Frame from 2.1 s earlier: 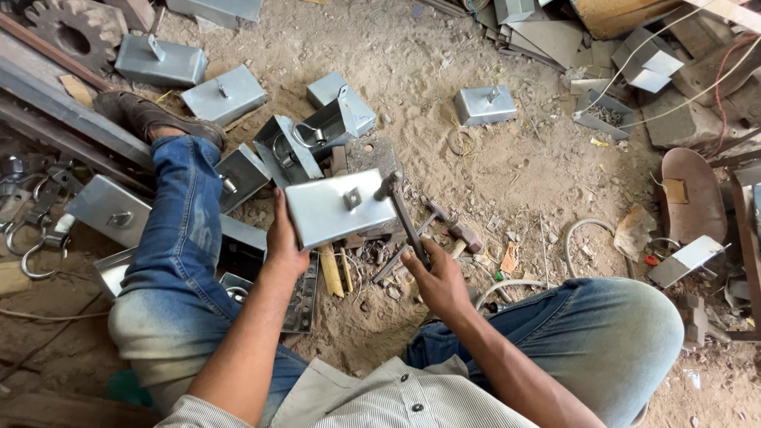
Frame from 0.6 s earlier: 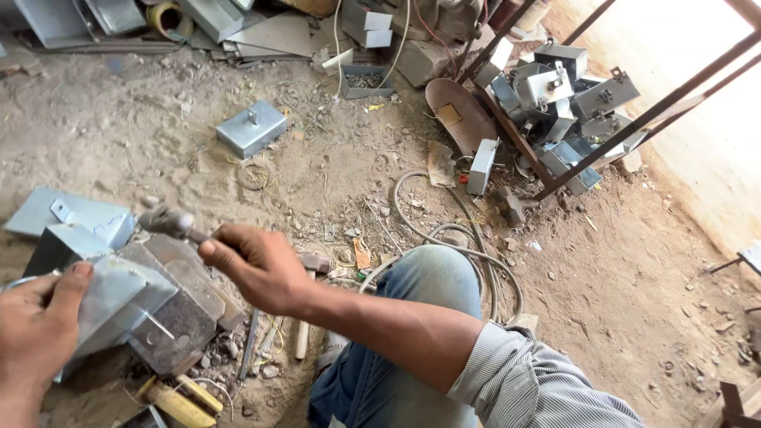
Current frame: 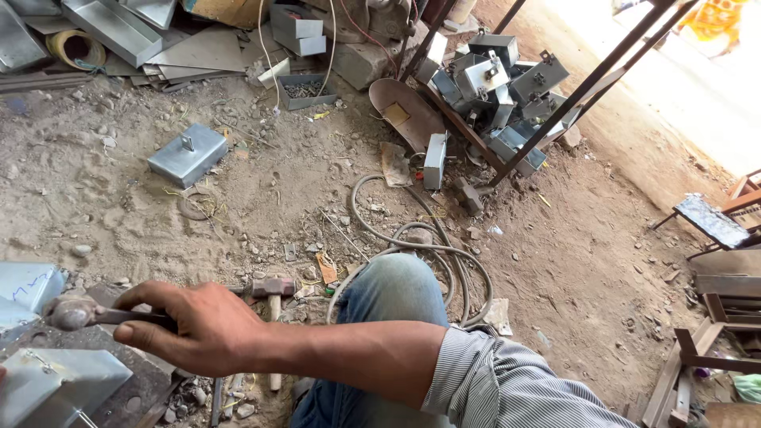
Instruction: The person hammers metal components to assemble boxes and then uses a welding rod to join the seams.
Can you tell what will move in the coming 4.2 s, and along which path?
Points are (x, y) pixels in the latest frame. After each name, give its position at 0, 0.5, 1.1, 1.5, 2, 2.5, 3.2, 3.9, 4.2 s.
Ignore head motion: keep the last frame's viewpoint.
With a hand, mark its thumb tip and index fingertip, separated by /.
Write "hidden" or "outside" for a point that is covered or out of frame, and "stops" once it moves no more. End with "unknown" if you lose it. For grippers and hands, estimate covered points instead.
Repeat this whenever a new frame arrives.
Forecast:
ball-peen hammer: (119, 316) (187, 285) (113, 342) (110, 346) (105, 344) (83, 355) (76, 350) (73, 347) (62, 344)
galvanized metal box with tab and ring: (57, 386) (91, 323) outside outside outside outside outside stops
left hand: (31, 361)/(40, 380) (67, 287)/(77, 302) outside outside outside outside outside outside outside
right hand: (127, 337)/(128, 311) (190, 295)/(187, 290) (108, 348)/(75, 348) (118, 357)/(130, 374) (99, 363)/(132, 393) (81, 375)/(122, 395) (58, 361)/(94, 392) (78, 360)/(115, 384) (76, 347)/(116, 380)

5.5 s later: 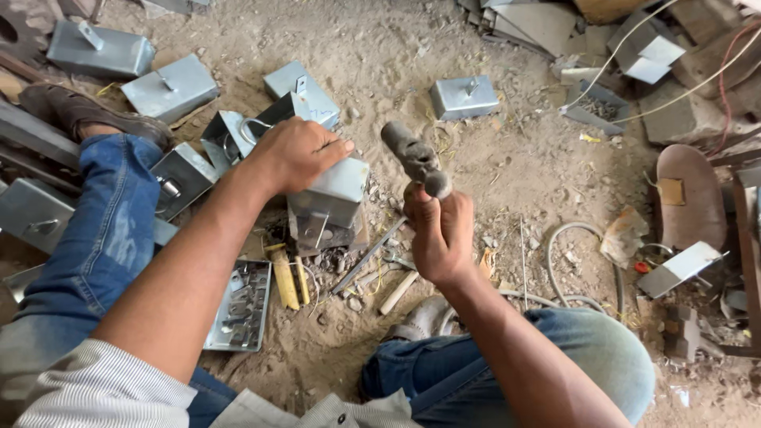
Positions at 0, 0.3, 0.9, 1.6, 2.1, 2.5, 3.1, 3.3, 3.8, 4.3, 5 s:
ball-peen hammer: (421, 178) (414, 178) (426, 172) (388, 211) (386, 199) (378, 201) (373, 203) (394, 194) (370, 205) (375, 200) (368, 206)
galvanized metal box with tab and ring: (328, 190) (329, 186) (328, 237) (315, 157) (315, 153) (314, 158) (312, 153) (322, 149) (311, 156) stops
left hand: (348, 147)/(323, 164) (346, 143)/(333, 155) (343, 273)/(334, 244) (349, 207)/(332, 204) (354, 206)/(337, 195) stops
right hand: (417, 184)/(407, 219) (411, 181)/(407, 221) (430, 174)/(431, 218) (394, 205)/(397, 236) (397, 201)/(404, 239) (374, 199)/(378, 229) (384, 209)/(392, 240) (387, 197)/(387, 231) (375, 210)/(388, 244) (379, 206)/(384, 240) (375, 210)/(381, 241)

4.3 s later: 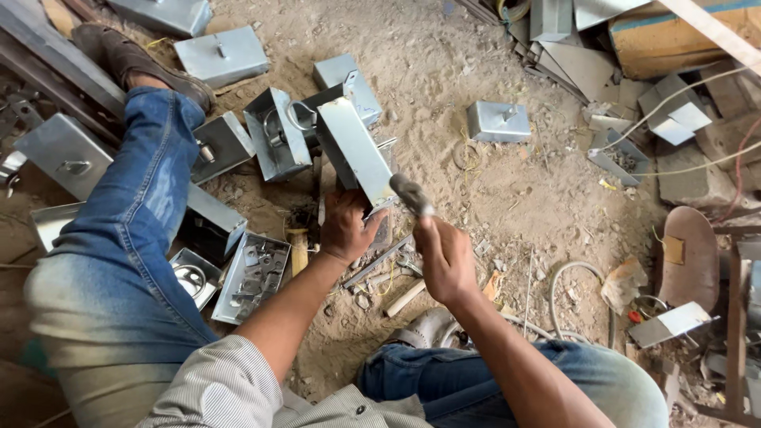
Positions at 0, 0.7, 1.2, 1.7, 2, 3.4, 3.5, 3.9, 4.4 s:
ball-peen hammer: (420, 209) (410, 213) (424, 217) (401, 218) (405, 212) (417, 205) (414, 207) (497, 150) (459, 182)
left hand: (386, 208)/(375, 198) (385, 208)/(376, 197) (386, 209)/(377, 198) (386, 211)/(377, 197) (386, 210)/(377, 196) (405, 345)/(394, 335) (413, 426)/(403, 398) (398, 213)/(364, 191) (395, 218)/(372, 219)
right hand: (425, 216)/(419, 249) (417, 219)/(415, 250) (420, 213)/(420, 245) (412, 217)/(418, 254) (416, 215)/(412, 248) (424, 210)/(410, 239) (423, 209)/(409, 234) (510, 174)/(477, 192) (464, 193)/(449, 222)

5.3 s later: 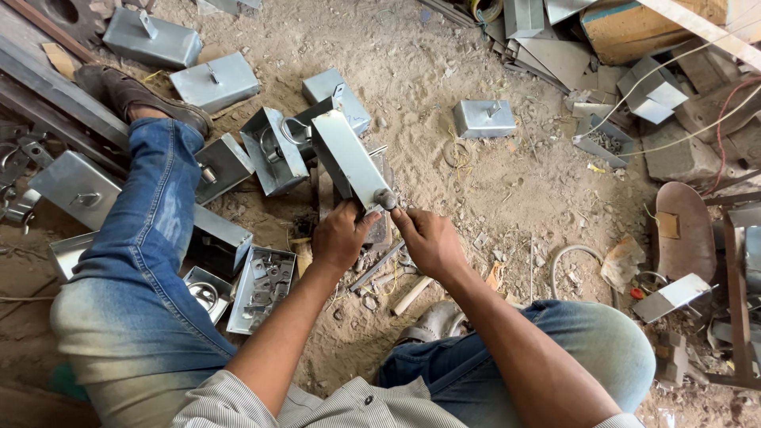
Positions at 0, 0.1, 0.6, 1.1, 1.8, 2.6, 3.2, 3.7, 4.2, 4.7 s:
ball-peen hammer: (395, 210) (395, 211) (393, 211) (400, 204) (403, 205) (397, 203) (427, 183) (429, 189) (417, 190) (437, 194)
galvanized metal box with tab and ring: (348, 163) (347, 165) (349, 163) (347, 166) (351, 170) (355, 196) (359, 192) (362, 176) stops
left hand: (378, 215)/(361, 212) (379, 216)/(360, 215) (378, 215)/(361, 209) (337, 207)/(327, 201) (308, 165)/(308, 130) (330, 212)/(302, 181) (329, 150)/(337, 138) (353, 154)/(364, 142) stops
right hand: (395, 212)/(408, 243) (395, 211)/(408, 243) (394, 213)/(408, 244) (403, 206)/(410, 240) (403, 204)/(413, 239) (400, 205)/(411, 235) (429, 186)/(440, 221) (433, 194)/(434, 228) (429, 197)/(431, 228) (435, 193)/(422, 224)

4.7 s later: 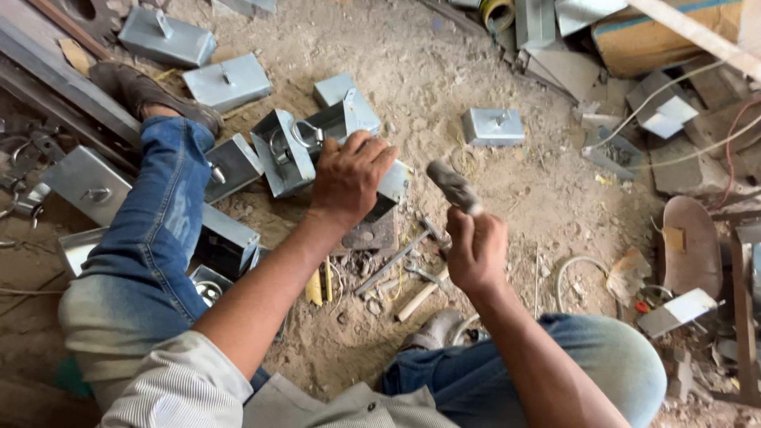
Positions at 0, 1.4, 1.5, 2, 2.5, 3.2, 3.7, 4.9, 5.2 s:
ball-peen hammer: (458, 202) (429, 194) (421, 199) (418, 197) (393, 219) (388, 215) (416, 187) (415, 182) (421, 187)
galvanized metal box with tab and ring: (378, 185) (370, 183) (361, 190) (381, 187) (396, 195) (394, 193) (391, 194) (388, 195) (356, 169)
left hand: (371, 156)/(386, 149) (363, 186)/(358, 157) (360, 185)/(355, 161) (375, 198)/(353, 172) (387, 196)/(362, 172) (385, 193)/(360, 168) (383, 194)/(357, 169) (390, 193)/(367, 169) (359, 166)/(363, 143)
right hand: (456, 201)/(440, 232) (430, 196)/(427, 233) (430, 198)/(425, 236) (424, 198)/(420, 239) (408, 219)/(406, 256) (406, 216)/(404, 249) (413, 189)/(404, 228) (413, 189)/(408, 215) (420, 198)/(417, 226)

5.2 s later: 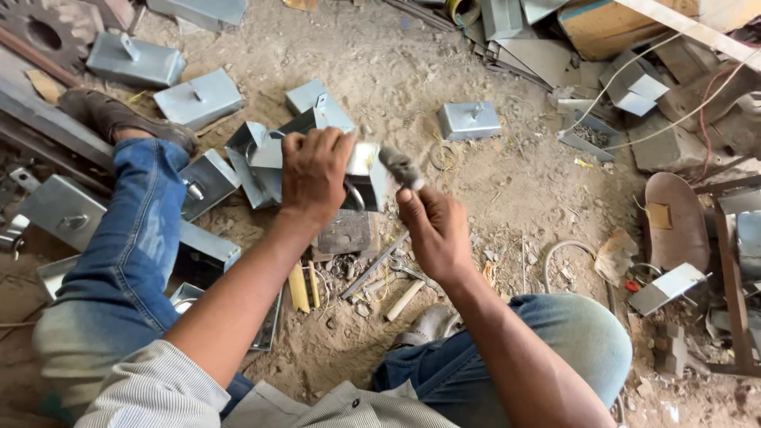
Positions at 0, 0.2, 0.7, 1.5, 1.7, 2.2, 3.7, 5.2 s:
ball-peen hammer: (408, 182) (406, 192) (381, 218) (381, 217) (380, 218) (380, 208) (390, 190) (379, 197)
galvanized metal box with tab and ring: (345, 170) (308, 176) (314, 181) (315, 177) (315, 176) (308, 176) (310, 183) (307, 183)
left hand: (348, 167)/(349, 143) (337, 175)/(355, 159) (337, 181)/(356, 173) (339, 176)/(361, 167) (335, 175)/(363, 165) (338, 172)/(353, 162) (345, 176)/(352, 169) (346, 176)/(351, 168)
right hand: (407, 192)/(407, 221) (405, 198)/(410, 233) (382, 218)/(395, 240) (387, 218)/(393, 245) (381, 219)/(392, 244) (389, 210)/(394, 243) (398, 191)/(396, 224) (387, 195)/(386, 232)

